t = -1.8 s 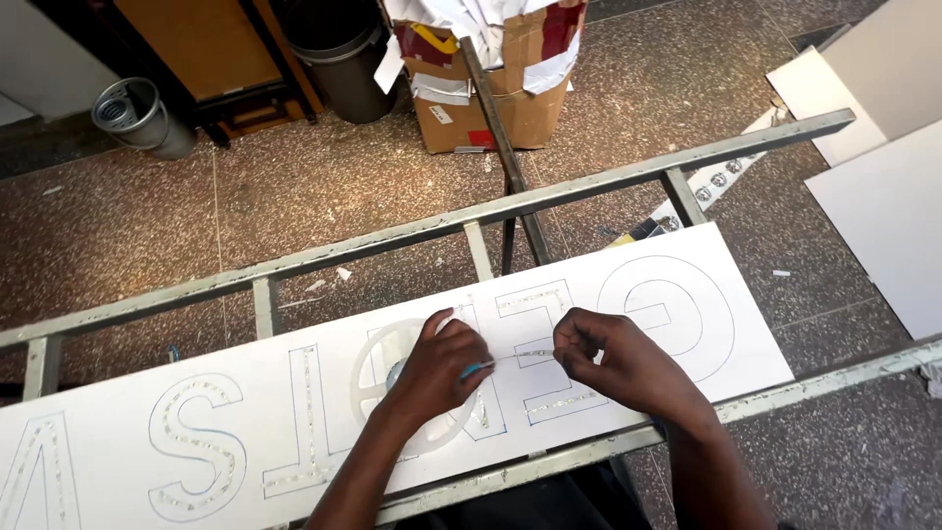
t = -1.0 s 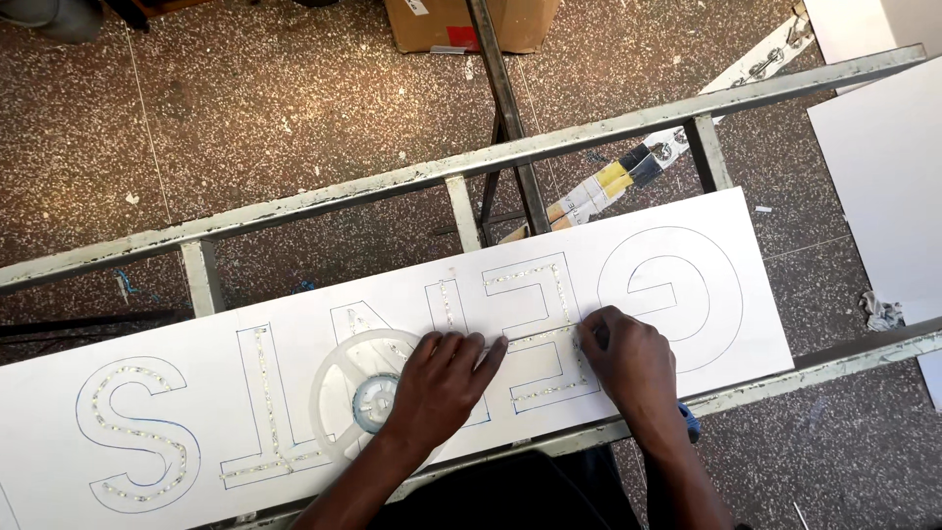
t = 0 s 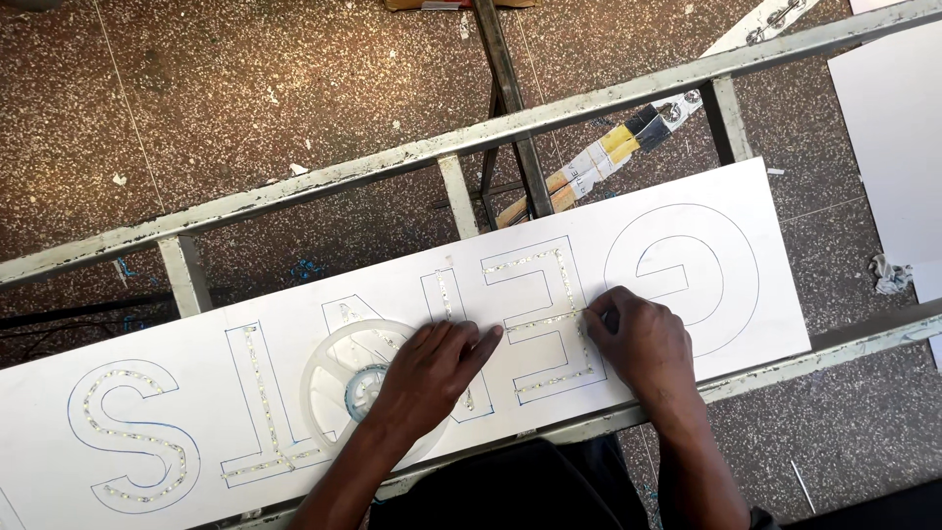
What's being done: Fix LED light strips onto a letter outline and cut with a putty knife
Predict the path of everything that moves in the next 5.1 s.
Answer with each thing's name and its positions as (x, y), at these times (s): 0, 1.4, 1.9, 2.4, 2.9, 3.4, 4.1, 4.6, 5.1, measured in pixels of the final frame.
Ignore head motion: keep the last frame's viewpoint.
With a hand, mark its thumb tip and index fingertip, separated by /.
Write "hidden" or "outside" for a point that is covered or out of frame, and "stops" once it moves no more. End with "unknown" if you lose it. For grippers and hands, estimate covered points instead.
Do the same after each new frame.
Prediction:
blue utility knife: (663, 393) (663, 393) (663, 393) (663, 393) (663, 393) (663, 393) (631, 358) (584, 366) (493, 358)
white LED strip: (542, 319) (544, 322) (542, 323) (538, 324) (537, 325) (526, 329) (530, 331) (521, 328) (509, 325)
right hand: (590, 318)/(604, 324) (588, 316)/(606, 321) (586, 316)/(604, 321) (604, 305)/(621, 313) (592, 363)/(581, 309) (557, 368)/(550, 319) (603, 337)/(623, 313) (597, 369)/(611, 339) (511, 370)/(524, 372)

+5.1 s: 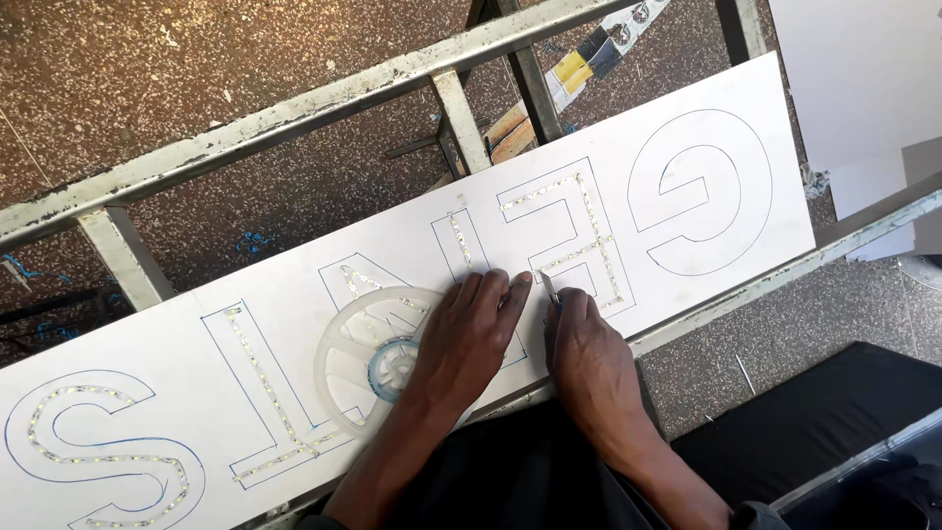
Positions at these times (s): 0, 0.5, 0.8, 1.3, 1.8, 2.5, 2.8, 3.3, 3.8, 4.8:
white LED strip: (552, 266) (543, 267) (543, 266) (542, 263) (541, 267) (543, 264) (547, 269) (534, 275) (540, 282) (541, 278)
left hand: (498, 299)/(524, 274) (502, 295)/(520, 271) (501, 296)/(519, 270) (502, 298)/(520, 270) (502, 301)/(520, 271) (499, 298)/(521, 271) (498, 303)/(524, 275) (482, 309)/(509, 290) (518, 302)/(519, 296) (501, 304)/(530, 282)

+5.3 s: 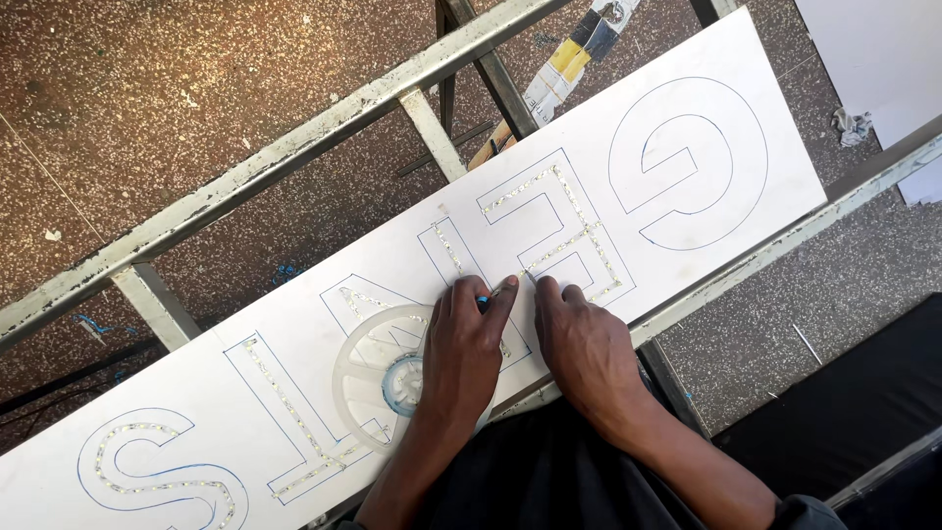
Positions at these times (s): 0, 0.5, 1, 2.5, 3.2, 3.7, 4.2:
blue utility knife: (534, 284) (533, 282) (540, 288) (666, 270) stops
white LED strip: (523, 275) (521, 275) (503, 295) (504, 355) (519, 333) (533, 345) (573, 349)
blue backing tape: (483, 300) (483, 301) (458, 310) (489, 442) (459, 386) (425, 386) (487, 375)
left hand: (489, 304)/(512, 280) (489, 303)/(512, 281) (454, 311)/(486, 283) (491, 356)/(488, 352) (451, 403)/(449, 389) (385, 453)/(388, 424) (497, 414)/(462, 384)
right hand: (552, 309)/(554, 301) (555, 310)/(553, 305) (563, 310)/(562, 310) (515, 346)/(505, 346) (567, 301)/(557, 303) (598, 322)/(587, 324) (631, 376)/(628, 360)

